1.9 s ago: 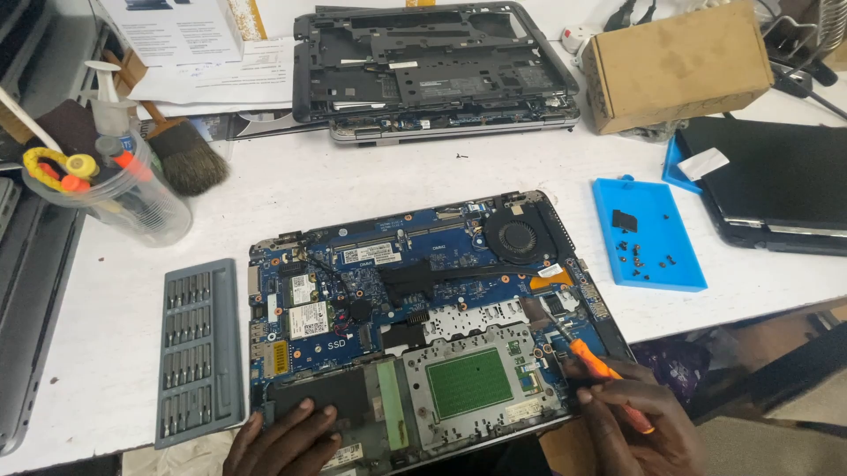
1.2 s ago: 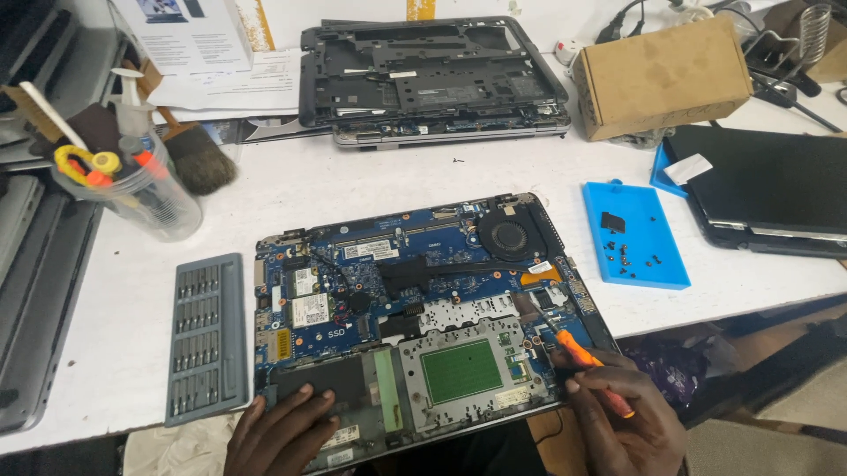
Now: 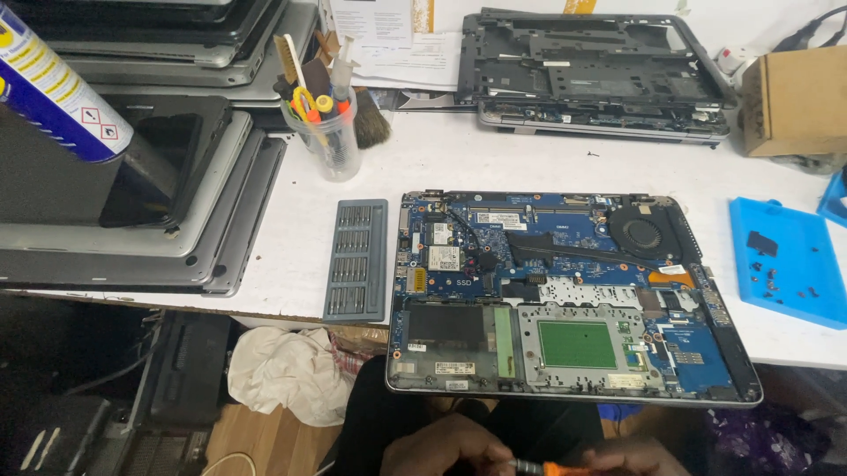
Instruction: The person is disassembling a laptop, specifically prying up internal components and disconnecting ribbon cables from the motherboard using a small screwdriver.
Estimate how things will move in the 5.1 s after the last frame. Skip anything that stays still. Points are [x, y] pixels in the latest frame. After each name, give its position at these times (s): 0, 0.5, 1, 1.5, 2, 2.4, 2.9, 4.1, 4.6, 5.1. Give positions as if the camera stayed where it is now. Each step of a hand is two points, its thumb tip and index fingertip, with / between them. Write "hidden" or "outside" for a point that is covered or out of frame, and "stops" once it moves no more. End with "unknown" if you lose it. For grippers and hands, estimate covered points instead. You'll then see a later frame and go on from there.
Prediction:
orange screwdriver: [562, 469] [635, 399] [598, 361] [625, 328] [632, 335] [643, 338] [584, 319] [498, 272] stops
small metal screwdriver bit: [511, 465] [479, 372] [507, 377] [332, 280] [347, 298] [348, 294] hidden hidden hidden hidden
left hand: [509, 468]/[511, 456] [463, 373]/[475, 374] [488, 379]/[493, 385] [322, 291]/[327, 288] [343, 312]/[350, 309] [344, 310]/[351, 303] [332, 312]/[340, 309] [344, 216]/[354, 221] [340, 218]/[342, 226] [343, 223]/[356, 217]
right hand: outside/[619, 451] [637, 409]/[632, 384] [549, 406]/[562, 379] [593, 356]/[585, 345] [604, 368]/[585, 354] [628, 377]/[609, 352] [569, 358]/[561, 352] [490, 322]/[477, 289] stops

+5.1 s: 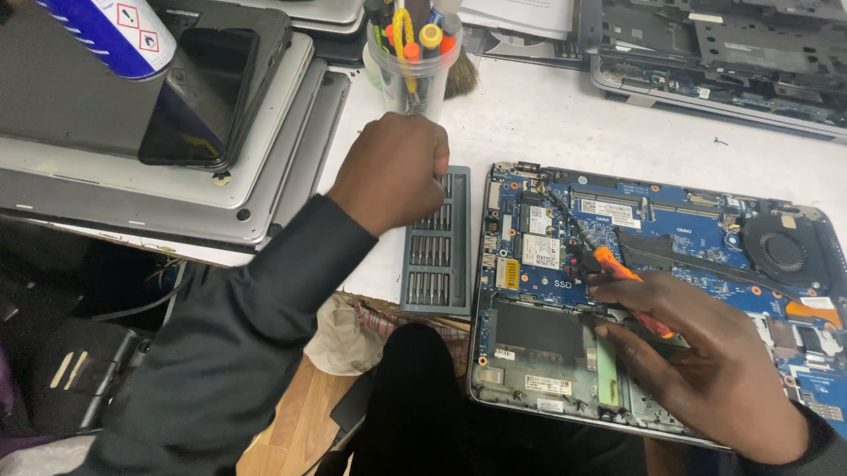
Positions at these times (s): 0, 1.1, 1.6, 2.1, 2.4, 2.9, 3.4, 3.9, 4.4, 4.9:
orange screwdriver: [627, 283] [742, 463] [688, 354] [736, 251] [740, 249] [738, 211] [635, 255] [646, 245] [800, 298] outside
black coin cell battery: [589, 262] [589, 262] [589, 262] [589, 262] [589, 262] [589, 262] [589, 262] [655, 282] [735, 305] outside
small metal screwdriver bit: [441, 180] [613, 458] [603, 360] [635, 241] [640, 252] [670, 278] hidden hidden hidden hidden
left hand: [417, 187]/[433, 181] [598, 452]/[609, 446] [580, 366]/[605, 354] [572, 462]/[594, 394] [568, 432]/[589, 392] [569, 358]/[586, 333] [553, 312]/[566, 282] [561, 328]/[571, 294] [574, 367]/[568, 309] [585, 377]/[575, 321]
right hand: [604, 340]/[596, 299] outside/[709, 436] [680, 358]/[656, 336] [717, 270]/[752, 238] [717, 266]/[755, 226] [718, 211]/[739, 161] [606, 273]/[593, 245] [608, 263]/[608, 259] [747, 305]/[745, 296] outside

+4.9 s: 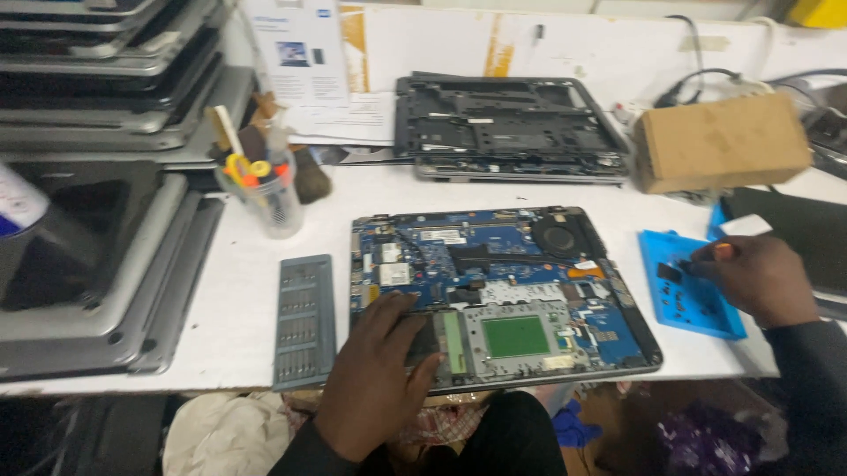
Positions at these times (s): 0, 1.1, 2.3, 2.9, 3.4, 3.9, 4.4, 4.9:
orange screwdriver: [721, 251] [442, 255] [436, 267] [432, 270] [455, 238] [430, 238] [420, 240] [421, 230]
right hand: [695, 265]/[698, 260] [429, 273]/[415, 266] [421, 278]/[414, 276] [431, 278]/[425, 275] [436, 247]/[436, 252] [413, 253]/[406, 246] [410, 252]/[409, 248] [407, 240]/[409, 241]

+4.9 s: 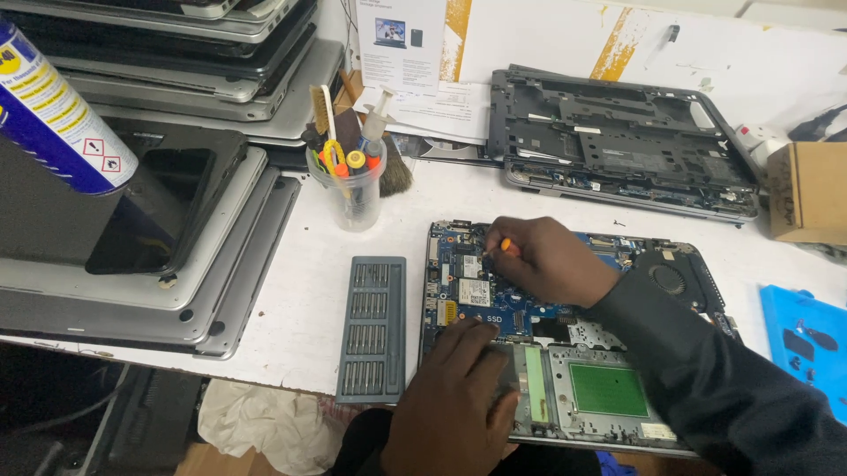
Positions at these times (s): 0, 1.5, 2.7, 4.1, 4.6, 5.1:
orange screwdriver: [507, 246] [548, 218] [490, 228] [592, 198] [706, 359] [702, 365]
left hand: [515, 397]/[503, 361] [514, 395]/[504, 360] [448, 279]/[450, 244] [452, 283]/[454, 248] [498, 357]/[493, 294] [500, 304]/[507, 232]
right hand: [490, 255]/[490, 256] [526, 227]/[526, 233] [475, 237]/[468, 232] [572, 196]/[555, 198] [690, 335]/[687, 309] [690, 341]/[692, 310]

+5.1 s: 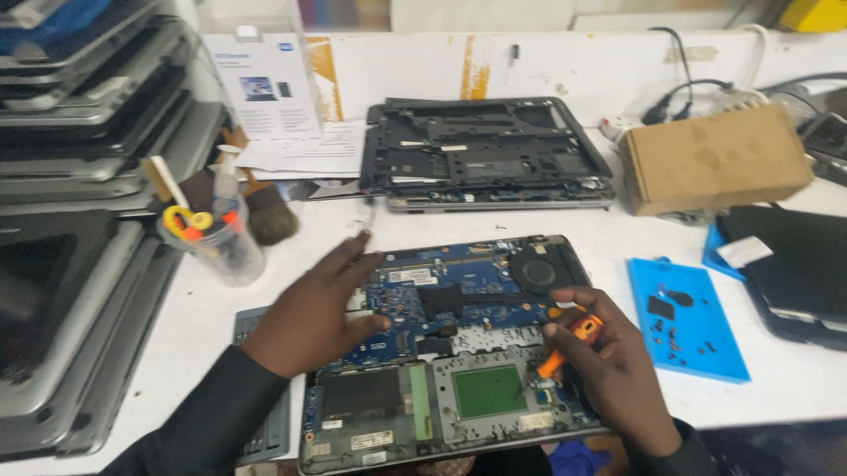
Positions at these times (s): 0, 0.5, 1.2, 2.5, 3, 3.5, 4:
orange screwdriver: [565, 348] [567, 349] [606, 249] hidden hidden hidden hidden
left hand: [384, 327]/[381, 257] [376, 352]/[366, 285] [464, 246]/[473, 231] [469, 243]/[469, 252] stops
right hand: [550, 327]/[552, 298] [551, 325]/[551, 296] [572, 248]/[564, 238] [487, 243]/[484, 244] [485, 235]/[482, 236] [492, 235]/[488, 236] [490, 242]/[487, 237]

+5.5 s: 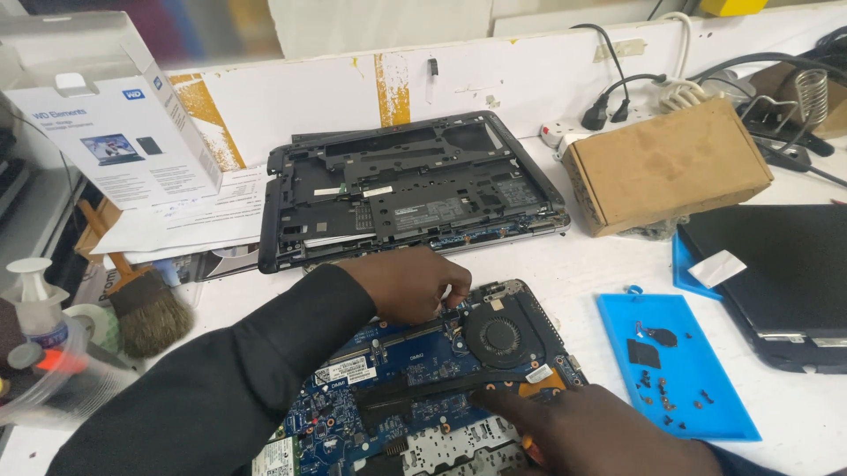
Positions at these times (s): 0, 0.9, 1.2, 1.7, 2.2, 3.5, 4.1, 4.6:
orange screwdriver: [529, 446] [525, 446] [524, 445] [528, 445] [535, 407] [492, 335] [492, 326] [488, 323]
left hand: [424, 299]/[445, 311] [435, 300]/[427, 309] [445, 305]/[432, 306] [462, 294]/[453, 292] outside/[449, 475] [458, 432]/[444, 390] [467, 339]/[446, 350] [459, 349]/[451, 346]
right hand: [514, 468]/[467, 389] [503, 472]/[471, 398] [500, 473]/[468, 399] outside/[472, 399] [506, 424]/[474, 385] [485, 353]/[481, 360] [472, 336]/[455, 325] [473, 336]/[453, 327]

